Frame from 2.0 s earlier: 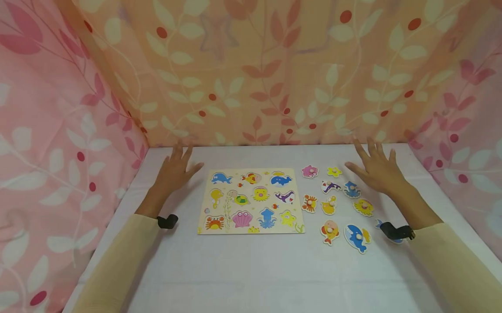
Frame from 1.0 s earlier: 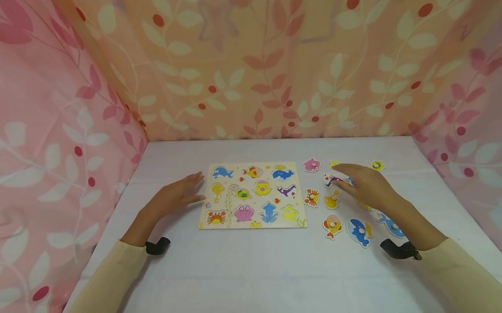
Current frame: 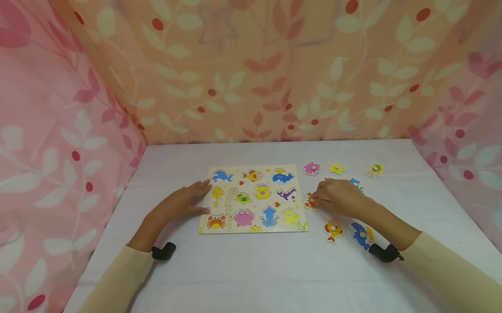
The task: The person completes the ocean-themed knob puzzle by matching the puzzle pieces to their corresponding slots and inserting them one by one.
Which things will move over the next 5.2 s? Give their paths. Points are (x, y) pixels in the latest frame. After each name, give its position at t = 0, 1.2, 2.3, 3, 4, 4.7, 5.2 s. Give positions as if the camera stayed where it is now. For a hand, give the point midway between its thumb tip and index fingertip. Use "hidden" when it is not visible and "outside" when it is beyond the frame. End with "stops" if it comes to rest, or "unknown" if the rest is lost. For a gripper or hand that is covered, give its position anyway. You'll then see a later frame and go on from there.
orange crab puzzle piece: (311, 201) (311, 201) (312, 198) (297, 199) (260, 205) (236, 215) (222, 219)
right hand: (314, 204) (312, 203) (314, 199) (300, 202) (260, 207) (237, 218) (224, 221)

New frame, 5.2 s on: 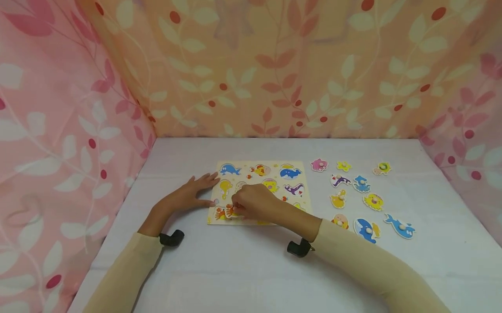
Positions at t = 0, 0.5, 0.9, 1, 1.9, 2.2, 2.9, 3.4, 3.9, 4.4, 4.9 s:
orange crab puzzle piece: (231, 211) (223, 211) stops
right hand: (233, 213) (224, 211) (222, 214) (221, 214) (221, 213) (224, 212) (282, 202) (316, 209) (336, 219) (340, 228) (339, 227)

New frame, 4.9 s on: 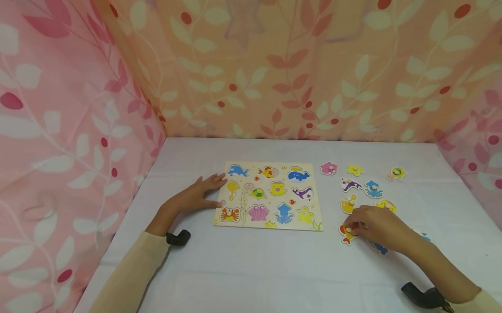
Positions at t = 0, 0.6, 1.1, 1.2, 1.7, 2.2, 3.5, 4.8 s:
red and yellow fish puzzle piece: (347, 231) (348, 232) (344, 226) (343, 224) (336, 212) (319, 199) (273, 174) (266, 172)
right hand: (348, 234) (349, 235) (347, 229) (346, 226) (337, 215) (321, 202) (276, 175) (266, 172)

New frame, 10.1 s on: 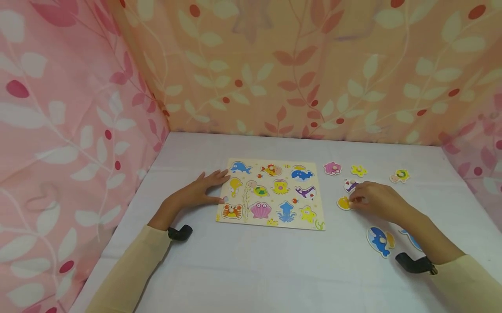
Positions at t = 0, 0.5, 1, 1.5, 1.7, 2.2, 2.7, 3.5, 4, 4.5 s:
yellow seahorse puzzle piece: (346, 203) (346, 202) (345, 202) (346, 202) (346, 203) (344, 204) (344, 203) (332, 197) (308, 190) (279, 187)
right hand: (350, 207) (351, 207) (350, 206) (348, 206) (347, 205) (344, 208) (343, 206) (334, 199) (308, 192) (278, 189)

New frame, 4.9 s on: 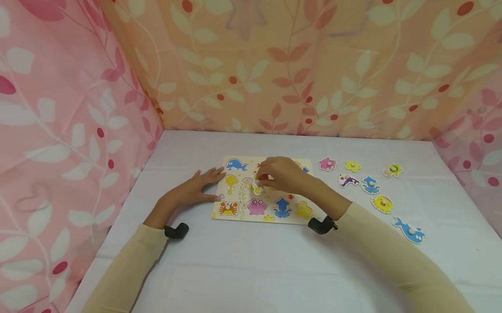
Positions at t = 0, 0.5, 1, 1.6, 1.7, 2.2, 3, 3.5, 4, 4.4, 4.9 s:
yellow seahorse puzzle piece: (257, 184) (244, 186) (234, 186) stops
right hand: (256, 185) (242, 187) (232, 185) (227, 185) (226, 185) (226, 184) (226, 184) (226, 184) (238, 174) (255, 180) (285, 190)

